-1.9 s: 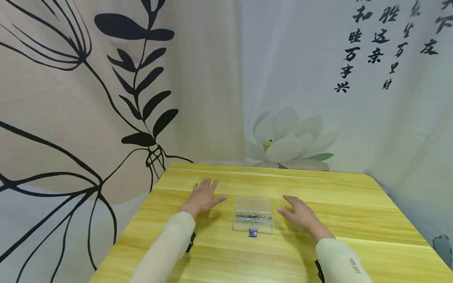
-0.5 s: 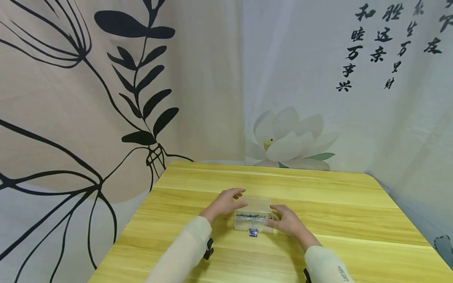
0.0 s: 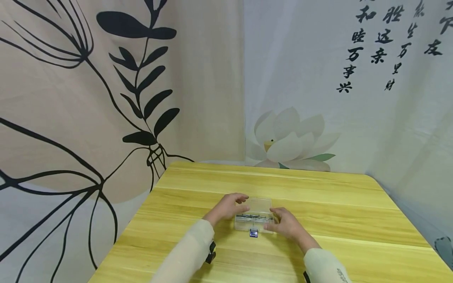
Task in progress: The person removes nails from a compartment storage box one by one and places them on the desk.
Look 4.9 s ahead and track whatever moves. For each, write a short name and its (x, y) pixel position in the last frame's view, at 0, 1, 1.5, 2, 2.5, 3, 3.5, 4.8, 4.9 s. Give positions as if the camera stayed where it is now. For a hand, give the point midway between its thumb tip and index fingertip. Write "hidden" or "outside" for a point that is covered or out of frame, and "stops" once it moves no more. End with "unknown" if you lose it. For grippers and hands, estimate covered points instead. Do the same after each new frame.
silver metal nail: hidden hidden hidden hidden hidden hidden (249, 215) (218, 198) (217, 199)
left hand: (245, 202) (246, 211) (247, 213) (248, 212) (246, 214) (244, 214) (244, 216) (215, 198) (215, 199)

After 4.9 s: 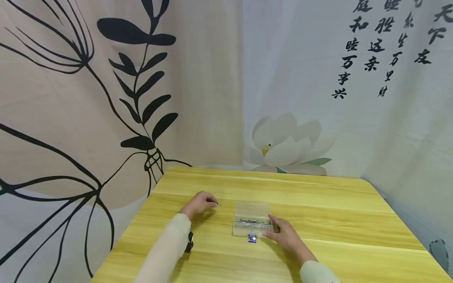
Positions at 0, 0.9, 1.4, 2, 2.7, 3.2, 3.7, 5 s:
left hand: (213, 204) (214, 206) (215, 206) (212, 203) (234, 199) (245, 211) (244, 218) (245, 222)

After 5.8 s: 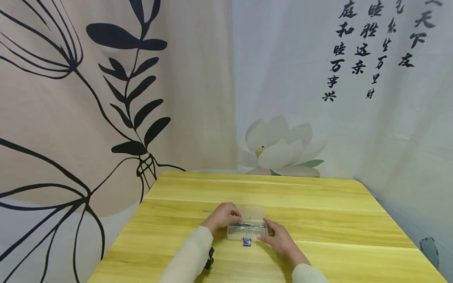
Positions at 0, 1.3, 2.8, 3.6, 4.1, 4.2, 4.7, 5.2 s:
silver metal nail: (241, 221) (211, 206) (210, 213) stops
left hand: (238, 220) (205, 206) (204, 211) (203, 205) (222, 204) (226, 206) (241, 217) (243, 222)

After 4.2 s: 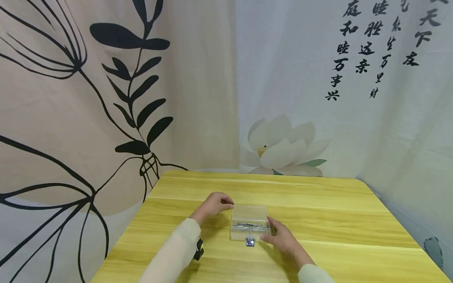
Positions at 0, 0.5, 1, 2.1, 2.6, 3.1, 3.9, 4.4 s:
left hand: (229, 205) (245, 216) (246, 221) (245, 224) (246, 225) (246, 226) (247, 226) (240, 226)

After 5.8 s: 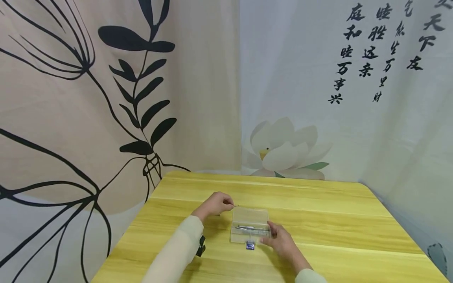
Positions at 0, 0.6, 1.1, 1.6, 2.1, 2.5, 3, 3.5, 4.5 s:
silver metal nail: (234, 206) (212, 206) (210, 214) stops
left hand: (229, 207) (208, 207) (205, 215) (207, 219) (202, 218) (204, 216) (202, 212) (211, 204) (242, 213)

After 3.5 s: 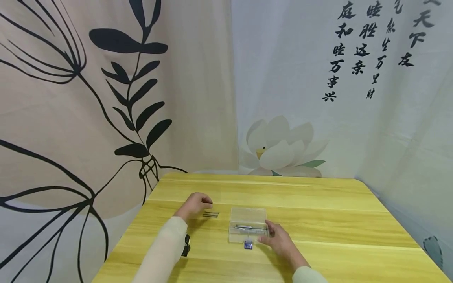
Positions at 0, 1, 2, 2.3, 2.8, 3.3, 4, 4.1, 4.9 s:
left hand: (208, 205) (240, 213) (246, 225) (246, 226) (246, 228) (246, 229) (248, 228) (247, 228) (241, 229)

